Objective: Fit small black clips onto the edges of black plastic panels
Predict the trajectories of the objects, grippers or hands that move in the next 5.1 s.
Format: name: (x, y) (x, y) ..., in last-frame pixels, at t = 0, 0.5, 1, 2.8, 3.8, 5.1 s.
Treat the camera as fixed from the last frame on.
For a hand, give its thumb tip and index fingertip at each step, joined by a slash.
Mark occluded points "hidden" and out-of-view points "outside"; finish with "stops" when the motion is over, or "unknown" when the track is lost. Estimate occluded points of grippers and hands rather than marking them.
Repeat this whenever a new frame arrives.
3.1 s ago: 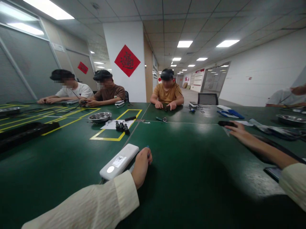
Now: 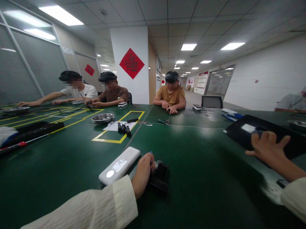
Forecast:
glossy black plastic panel: (264, 135) (207, 169) (191, 186) (194, 187) (191, 189) (200, 193)
left hand: (152, 154)/(152, 165) (152, 155)/(151, 166) (152, 156)/(151, 165) (146, 152)/(144, 161) (150, 151)/(146, 158) (147, 150)/(143, 157)
right hand: (247, 146)/(254, 140) (200, 177)/(204, 163) (180, 183)/(188, 169) (228, 144)/(224, 140) (200, 158)/(195, 154) (152, 211)/(136, 193)

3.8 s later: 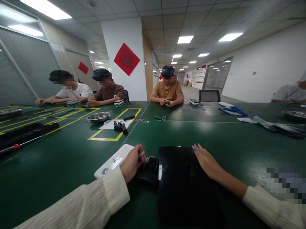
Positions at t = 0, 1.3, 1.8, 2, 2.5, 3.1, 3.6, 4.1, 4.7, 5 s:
black plastic clip housing: (150, 171) (147, 173) (159, 181) (177, 164) (186, 161) stops
small metal clip: hidden hidden hidden hidden hidden hidden hidden (196, 149) (187, 139) (159, 177)
left hand: (144, 147)/(140, 154) (141, 147)/(137, 154) (142, 148)/(138, 156) (142, 149)/(139, 157) (142, 149)/(139, 158) (143, 149)/(140, 159) (143, 149)/(140, 158) (143, 149)/(140, 158) (148, 151)/(146, 162) (159, 174)/(165, 182)
right hand: (194, 152)/(190, 148) (145, 205)/(128, 189) (167, 177)/(154, 157) (185, 162)/(170, 147) (191, 151)/(180, 145) (190, 163)/(180, 157) (197, 154)/(186, 145) (201, 148)/(196, 147) (191, 140)/(190, 143) (170, 181)/(165, 182)

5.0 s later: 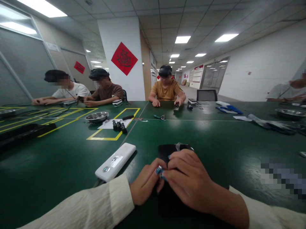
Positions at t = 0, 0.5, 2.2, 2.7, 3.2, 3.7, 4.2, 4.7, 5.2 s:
glossy black plastic panel: (183, 178) (183, 178) (178, 169) (174, 171) (171, 169) (178, 161) (181, 162) stops
black plastic clip housing: (184, 148) (184, 148) hidden (186, 164) (186, 164) (191, 160) (193, 161) stops
left hand: (160, 169)/(165, 176) (162, 171)/(162, 183) (159, 157)/(157, 168) (163, 161)/(160, 173) (164, 160)/(165, 170) (169, 158)/(170, 162) (170, 158)/(169, 164) (169, 160)/(170, 162) (168, 160)/(169, 163)
right hand: (170, 174)/(165, 176) (168, 174)/(164, 173) (188, 158)/(180, 150) (188, 159)/(180, 152) (189, 159)/(183, 152) (194, 156)/(189, 150) stops

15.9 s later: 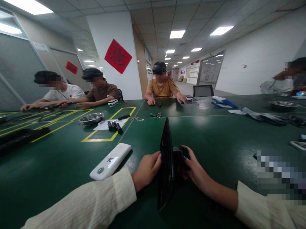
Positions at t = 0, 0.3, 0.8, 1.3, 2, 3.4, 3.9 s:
glossy black plastic panel: (166, 163) (168, 164) (173, 165) (174, 165) (174, 166) (170, 165) (167, 165)

